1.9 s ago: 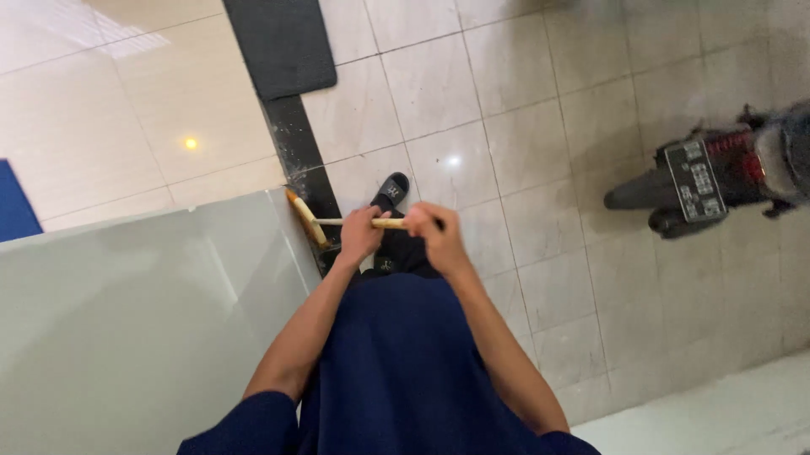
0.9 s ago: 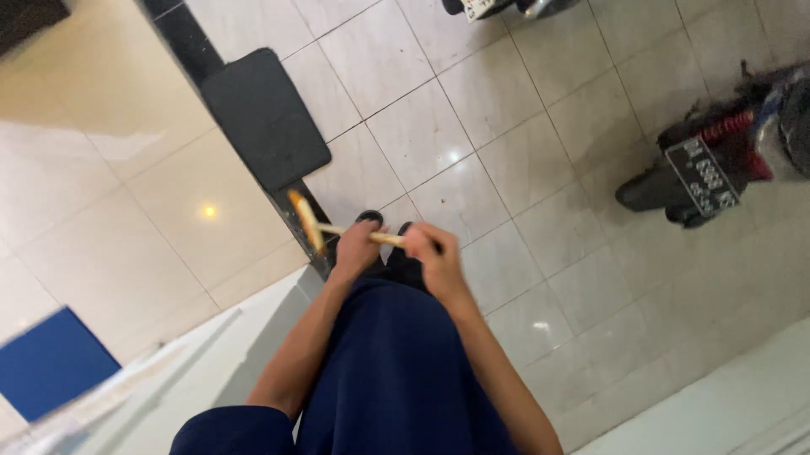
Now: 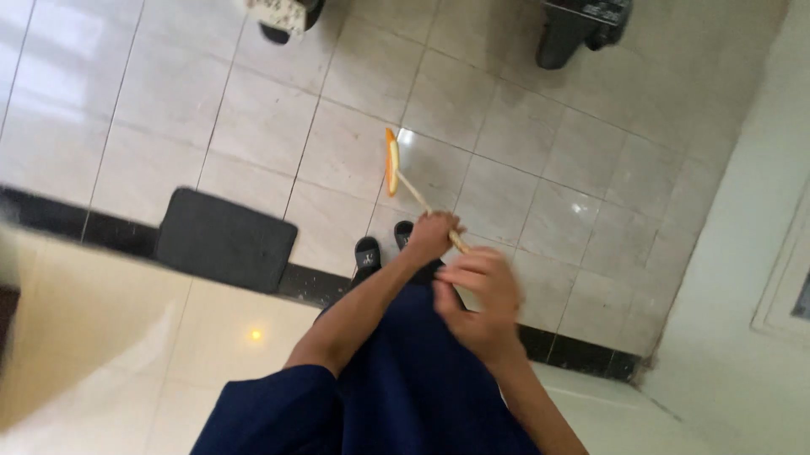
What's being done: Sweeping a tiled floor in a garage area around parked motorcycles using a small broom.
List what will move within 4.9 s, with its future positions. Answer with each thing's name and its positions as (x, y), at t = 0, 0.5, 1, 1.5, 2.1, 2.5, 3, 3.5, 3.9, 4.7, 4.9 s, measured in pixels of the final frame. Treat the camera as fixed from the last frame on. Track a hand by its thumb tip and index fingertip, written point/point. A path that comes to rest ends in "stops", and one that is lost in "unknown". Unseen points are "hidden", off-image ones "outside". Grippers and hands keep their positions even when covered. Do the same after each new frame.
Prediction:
orange-bristled broom with long pale handle: (421, 202) (465, 246) (555, 280) (560, 276) (427, 219) (298, 157) (444, 232) (363, 204) (259, 138) (507, 225) (446, 174)
left hand: (464, 229)/(453, 229) (450, 262)/(447, 243) (246, 273)/(242, 280) (310, 299)/(312, 304) (184, 260)/(195, 266) (163, 253)/(172, 260) (168, 219)/(180, 228) (165, 244)/(178, 253) (157, 258)/(170, 265) (147, 190)/(161, 202) (133, 208)/(145, 219)
right hand: (432, 279)/(439, 276) (488, 294)/(492, 293) (586, 323)/(579, 325) (575, 297)/(574, 308) (445, 249)/(451, 254) (333, 187)/(335, 189) (470, 263)/(475, 276) (384, 232)/(388, 237) (308, 169)/(314, 175) (521, 253)/(518, 262) (457, 187)/(457, 199)

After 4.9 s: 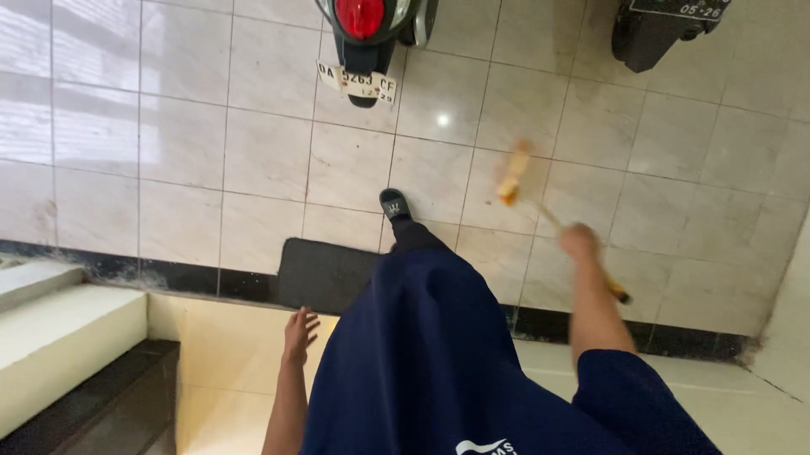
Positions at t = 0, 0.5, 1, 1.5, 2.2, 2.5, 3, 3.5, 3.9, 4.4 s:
orange-bristled broom with long pale handle: (552, 220) (314, 163) (476, 204) (441, 231) (50, 182) (250, 219) (414, 249) (222, 184) (167, 175) (412, 279)
left hand: (305, 307)/(309, 310) (287, 278)/(296, 280) (281, 273)/(288, 279) (173, 285)/(185, 287) (162, 333)/(176, 336) (136, 281)/(152, 283) (144, 290)/(160, 293) (124, 341)/(142, 340) (138, 319)/(154, 321) (171, 226)/(182, 232)
right hand: (567, 234)/(567, 243) (373, 188)/(370, 185) (518, 234)/(517, 233) (457, 249)/(461, 256) (148, 211)/(160, 210) (289, 252)/(305, 252) (428, 274)/(432, 281) (262, 212)/(262, 213) (241, 226)/(241, 215) (419, 327)/(425, 332)

